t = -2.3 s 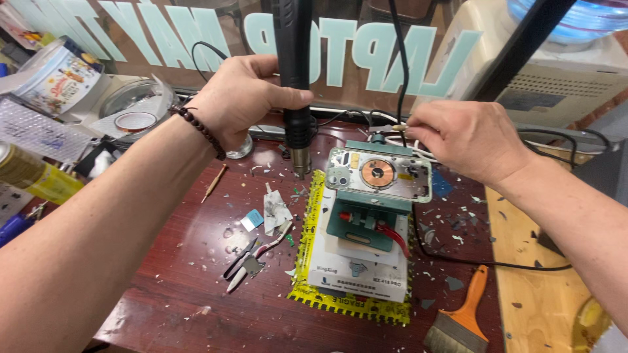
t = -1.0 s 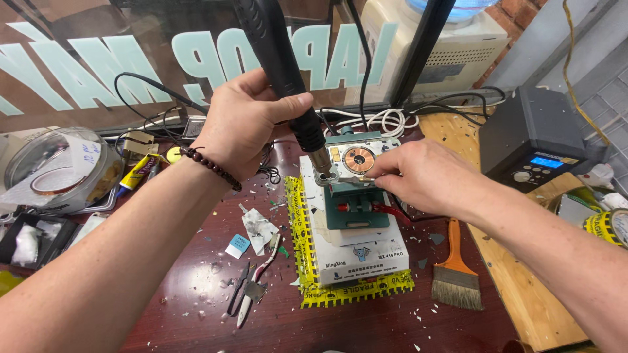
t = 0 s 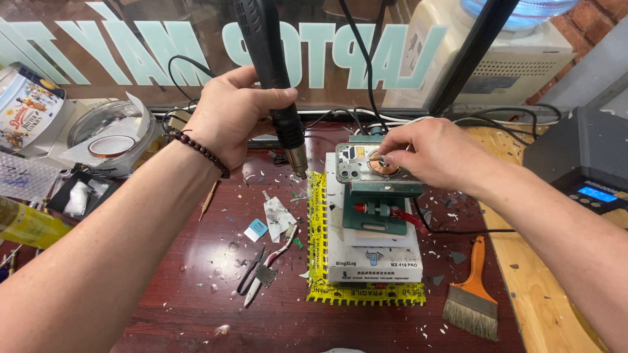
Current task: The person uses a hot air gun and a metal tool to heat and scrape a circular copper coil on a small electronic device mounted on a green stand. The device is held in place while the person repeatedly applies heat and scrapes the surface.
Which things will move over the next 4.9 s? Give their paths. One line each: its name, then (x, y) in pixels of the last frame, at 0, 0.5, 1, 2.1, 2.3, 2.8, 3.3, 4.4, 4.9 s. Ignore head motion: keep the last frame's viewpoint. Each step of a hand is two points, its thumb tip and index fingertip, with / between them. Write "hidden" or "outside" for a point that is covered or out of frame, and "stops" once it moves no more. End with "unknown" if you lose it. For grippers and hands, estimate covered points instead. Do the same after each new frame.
black hot air gun: (274, 74) (278, 86) (308, 108) (333, 168) (333, 167) (331, 165) (297, 122) (340, 81) (338, 76)
thin metal scraper tool: (377, 158) (414, 118) (417, 212) (444, 187) (436, 195) (425, 216) (415, 222) (383, 218) (376, 219)
green swivel clamp stand: (376, 201) (376, 201) (376, 201) (373, 209) (372, 209) (358, 206) stops
left hand: (290, 94)/(288, 78) (290, 102)/(288, 97) (322, 117)/(319, 110) (352, 196)/(342, 186) (351, 194)/(337, 186) (353, 194)/(342, 185) (311, 137)/(312, 132) (359, 93)/(360, 86) (355, 89)/(356, 79)
right hand: (390, 158)/(385, 151) (412, 129)/(417, 131) (415, 218)/(424, 214) (423, 209)/(419, 198) (406, 214)/(412, 203) (408, 219)/(426, 227) (417, 240)/(414, 219) (391, 231)/(383, 221) (383, 232)/(383, 224)

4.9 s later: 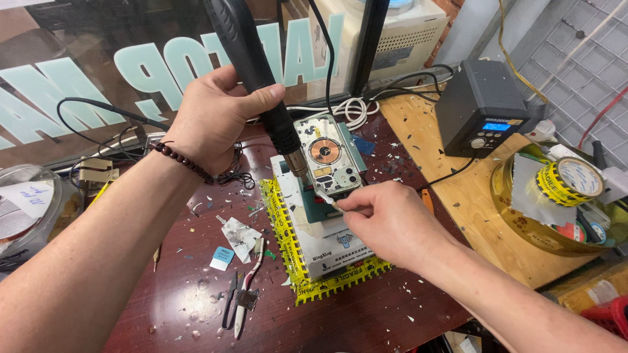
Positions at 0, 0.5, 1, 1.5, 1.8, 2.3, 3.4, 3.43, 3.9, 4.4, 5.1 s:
black hot air gun: (258, 80) (248, 85) (226, 138) (249, 86) (262, 71) (259, 69) (259, 55) (258, 54) (260, 55) (254, 47) (254, 39)
thin metal scraper tool: (337, 205) (329, 204) (331, 202) (319, 194) (320, 195) (318, 188) hidden hidden hidden hidden hidden
left hand: (280, 89)/(276, 79) (269, 96)/(267, 85) (239, 147)/(240, 141) (262, 92)/(264, 82) (278, 78)/(279, 65) (276, 73)/(276, 58) (278, 63)/(274, 50) (277, 62)/(273, 49) (278, 61)/(274, 48) (276, 52)/(271, 37) (273, 42)/(266, 33)
right hand: (347, 215)/(344, 207) (344, 220)/(336, 208) (337, 212)/(329, 197) (328, 203)/(319, 191) (328, 205)/(320, 193) (326, 195)/(318, 184) (316, 173)/(305, 164) (316, 174)/(306, 165) (316, 167)/(307, 158) (311, 157)/(300, 151) (307, 145)/(299, 137)

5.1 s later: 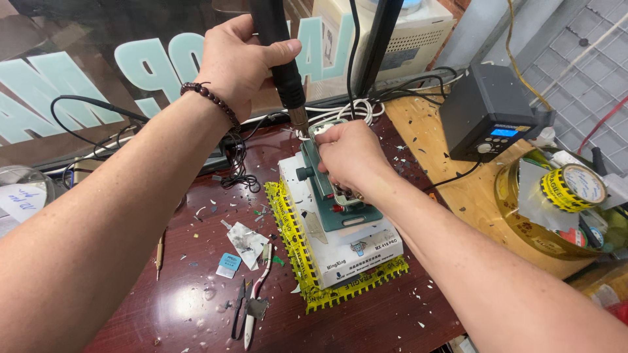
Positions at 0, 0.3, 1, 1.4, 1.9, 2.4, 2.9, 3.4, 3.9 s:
black hot air gun: (277, 41) (275, 41) (256, 59) (267, 56) (298, 48) (284, 56) (268, 69) (259, 100) (271, 98)
left hand: (297, 46)/(289, 35) (297, 46)/(288, 35) (275, 64)/(269, 50) (288, 59)/(281, 44) (323, 54)/(315, 38) (305, 64)/(300, 46) (288, 75)/(283, 55) (278, 119)/(280, 103) (291, 114)/(293, 100)
right hand: (325, 152)/(315, 143) (325, 152)/(312, 149) (337, 170)/(329, 160) (334, 167)/(326, 160) (334, 165)/(326, 158) (331, 169)/(322, 165) (332, 167)/(322, 161) (346, 189)/(335, 180) (342, 194)/(334, 188)

